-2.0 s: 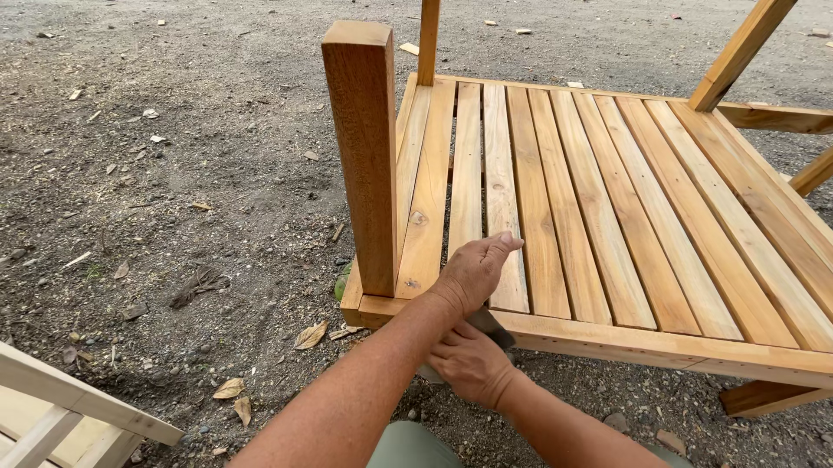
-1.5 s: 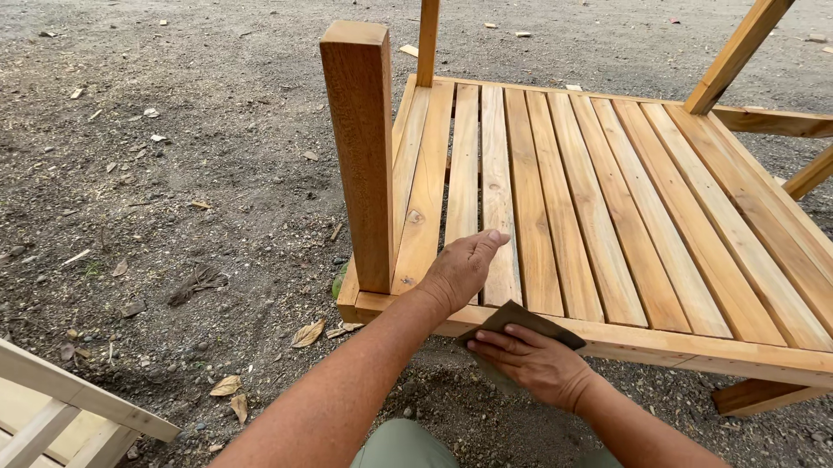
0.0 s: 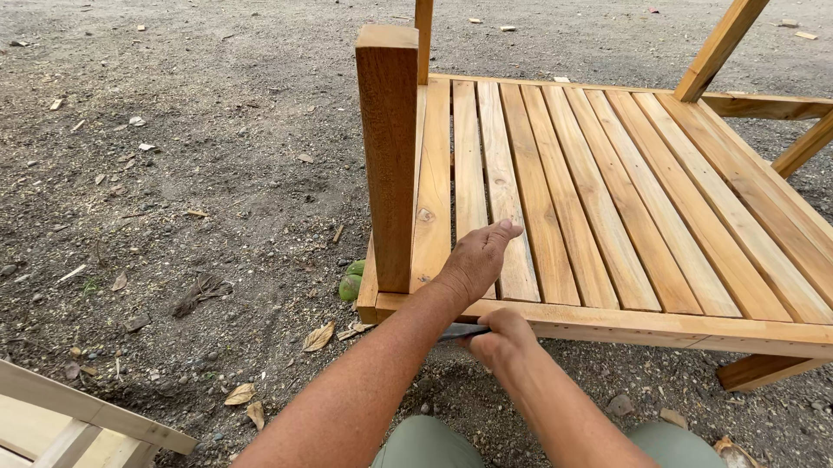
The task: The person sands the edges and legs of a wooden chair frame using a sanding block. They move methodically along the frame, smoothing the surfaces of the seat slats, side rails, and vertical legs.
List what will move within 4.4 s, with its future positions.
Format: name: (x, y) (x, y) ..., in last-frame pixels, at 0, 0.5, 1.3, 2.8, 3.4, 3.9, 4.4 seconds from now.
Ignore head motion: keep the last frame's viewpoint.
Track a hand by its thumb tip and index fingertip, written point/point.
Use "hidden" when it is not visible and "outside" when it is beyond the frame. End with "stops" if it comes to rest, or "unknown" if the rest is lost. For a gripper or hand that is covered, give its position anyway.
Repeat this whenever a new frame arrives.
dark gray sandpaper sheet: (463, 331) (460, 331) (719, 328) outside outside outside outside
left hand: (507, 222)/(518, 232) (512, 220)/(523, 231) (646, 220)/(644, 232) outside outside outside outside
right hand: (494, 318)/(483, 314) (481, 325)/(472, 320) (721, 302)/(692, 286) outside outside outside outside

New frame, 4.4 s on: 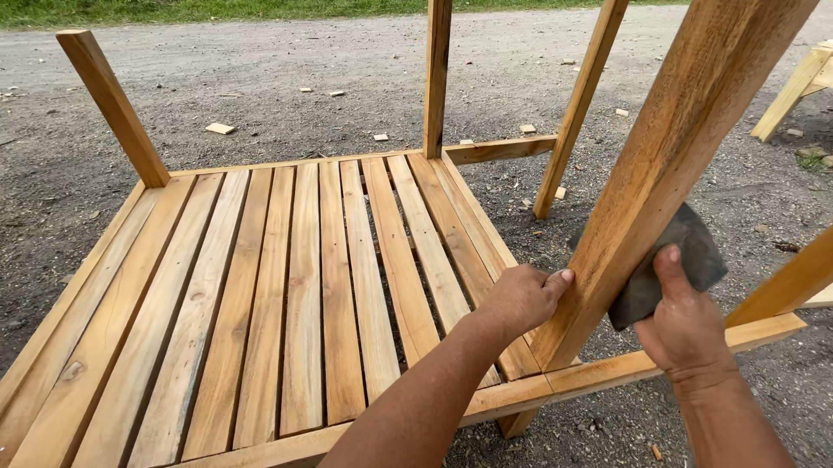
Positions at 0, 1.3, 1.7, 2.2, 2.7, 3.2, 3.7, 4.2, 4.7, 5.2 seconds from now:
dark gray sandpaper sheet: (670, 266) (536, 389) (539, 374) (521, 344) (508, 342) (512, 355) (516, 379) (513, 392) (589, 361) (659, 347)
left hand: (571, 272)/(552, 303) (584, 277)/(574, 294) (593, 268)/(571, 295) (579, 272)/(564, 285) (573, 289)/(566, 282) (575, 300)/(562, 293) (641, 263)/(583, 241) (634, 267)/(577, 237) (608, 266)/(556, 227) (606, 269)/(552, 229)
right hand: (674, 257)/(641, 248) (503, 419)/(487, 382) (511, 393)/(502, 362) (504, 364)/(504, 360) (504, 350)/(507, 338) (512, 370)/(518, 365) (506, 393)/(501, 379) (516, 415)/(498, 393) (581, 391)/(567, 363) (630, 359)/(619, 334)

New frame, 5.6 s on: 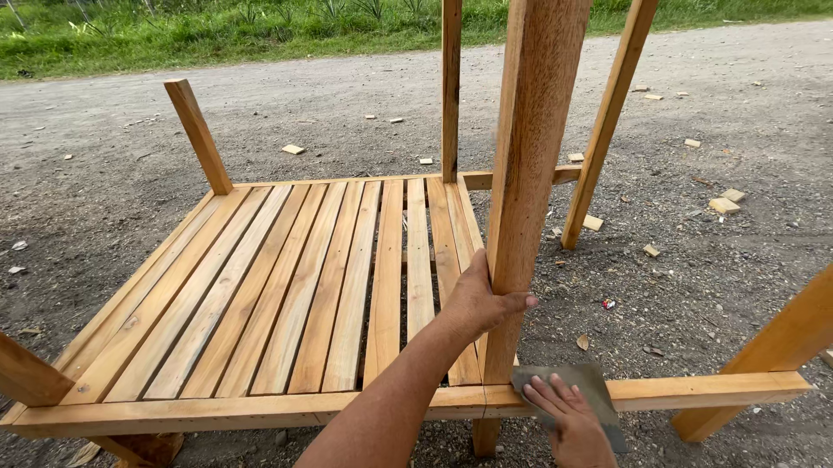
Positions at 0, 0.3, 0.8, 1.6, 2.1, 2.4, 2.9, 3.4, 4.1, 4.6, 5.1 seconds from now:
dark gray sandpaper sheet: (570, 396) (584, 398) (593, 389) (739, 389) (765, 396) hidden hidden hidden (636, 389) (626, 391) (619, 393)
left hand: (537, 301)/(505, 259) (540, 305)/(508, 260) (533, 292)/(481, 231) (684, 408)/(665, 362) (738, 408)/(708, 373) (742, 386)/(714, 362) (683, 346)/(651, 337) (642, 324)/(614, 321) (618, 315)/(591, 310) (604, 320)/(579, 315) (625, 325)/(599, 322)
right hand: (555, 419)/(538, 385) (563, 409)/(557, 378) (569, 414)/(552, 378) (687, 384)/(699, 374) (691, 406)/(701, 400) (648, 395)/(653, 390) (601, 389)/(603, 385) (570, 410)/(561, 349) (626, 393)/(644, 412) (626, 398)/(619, 409) (599, 400)/(591, 388)

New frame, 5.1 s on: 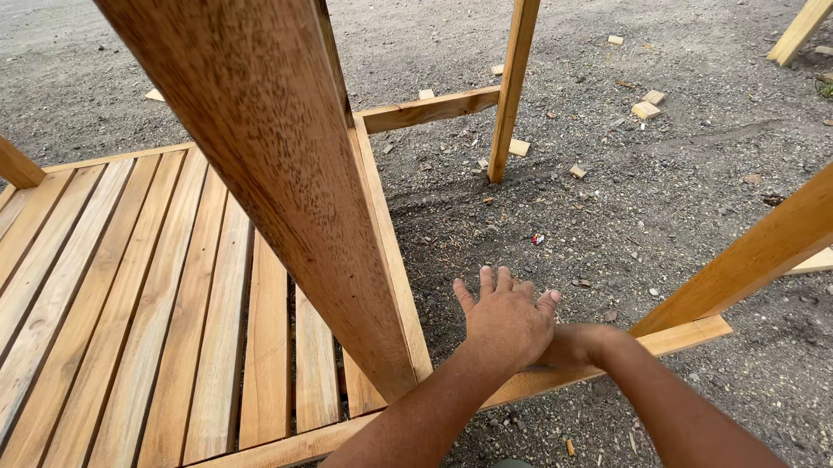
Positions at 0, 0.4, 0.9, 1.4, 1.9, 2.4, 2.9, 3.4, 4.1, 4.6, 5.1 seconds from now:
dark gray sandpaper sheet: (549, 354) (540, 368) (608, 341) (621, 367) (693, 381) (666, 370) (695, 353) (726, 346) (724, 350) (718, 359) (729, 362)
left hand: (551, 296)/(524, 286) (559, 299)/(531, 289) (577, 315)/(547, 306) (626, 334)/(593, 324) (641, 331)/(611, 320) (613, 333)/(586, 324) (620, 333)/(591, 334) (625, 336)/(597, 332) (624, 341)/(597, 342) (614, 338)/(590, 339) (605, 335)/(582, 333)
right hand: (530, 363)/(522, 346) (462, 387)/(463, 372) (570, 365)/(563, 345) (588, 398)/(583, 363) (687, 370)/(686, 364) (660, 361)/(672, 344) (691, 347)/(685, 347) (713, 342)/(716, 333) (730, 340)/(727, 329) (734, 359)/(727, 354) (746, 345)/(736, 340)

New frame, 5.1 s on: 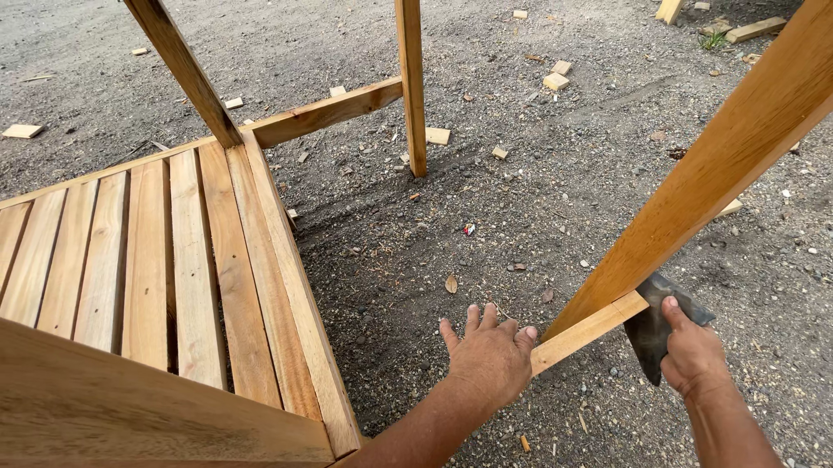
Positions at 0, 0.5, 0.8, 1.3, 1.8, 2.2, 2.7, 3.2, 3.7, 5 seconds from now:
dark gray sandpaper sheet: (657, 322) (592, 363) (633, 329) (631, 331) (624, 333) (608, 344) (606, 344) (637, 314) (614, 319) (536, 385)
left hand: (530, 330)/(512, 328) (532, 335)/(517, 334) (521, 332)/(504, 328) (510, 332)/(493, 326) (511, 333)/(494, 331) (510, 339)/(493, 336) (516, 341)/(497, 342) (525, 347)/(505, 345) (522, 356)/(500, 352) (495, 348)/(478, 339)
right hand: (669, 303)/(661, 299) (581, 351)/(585, 334) (647, 317)/(639, 315) (641, 318)/(627, 316) (636, 323)/(626, 322) (615, 334)/(605, 332) (614, 330)/(603, 326) (622, 313)/(615, 310) (594, 330)/(625, 317) (502, 405)/(490, 370)

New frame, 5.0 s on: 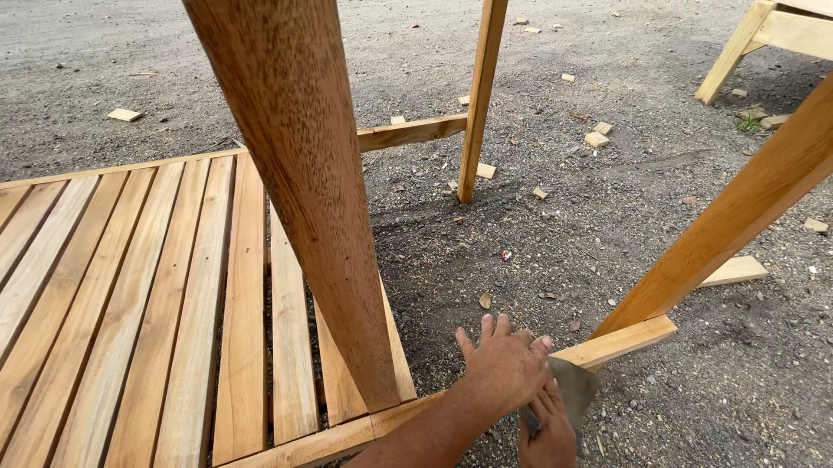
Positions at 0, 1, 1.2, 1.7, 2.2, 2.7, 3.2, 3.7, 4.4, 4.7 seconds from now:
dark gray sandpaper sheet: (566, 393) (617, 342) (600, 350) (629, 346) (619, 350) (616, 348) (636, 342) (611, 357) (483, 409) (544, 371)
left hand: (544, 338)/(523, 336) (537, 340)/(513, 330) (536, 346)/(517, 333) (538, 349)/(520, 333) (541, 354)/(514, 335) (530, 346)/(513, 332) (534, 346)/(513, 336) (532, 333)/(506, 322) (500, 312)/(483, 305) (486, 304)/(471, 298)
right hand: (531, 407)/(525, 374) (587, 367)/(587, 324) (576, 371)/(568, 342) (601, 351)/(596, 329) (592, 353)/(588, 327) (593, 344)/(595, 322) (605, 343)/(611, 322) (584, 365)/(585, 338) (450, 421)/(437, 396) (520, 393)/(505, 352)

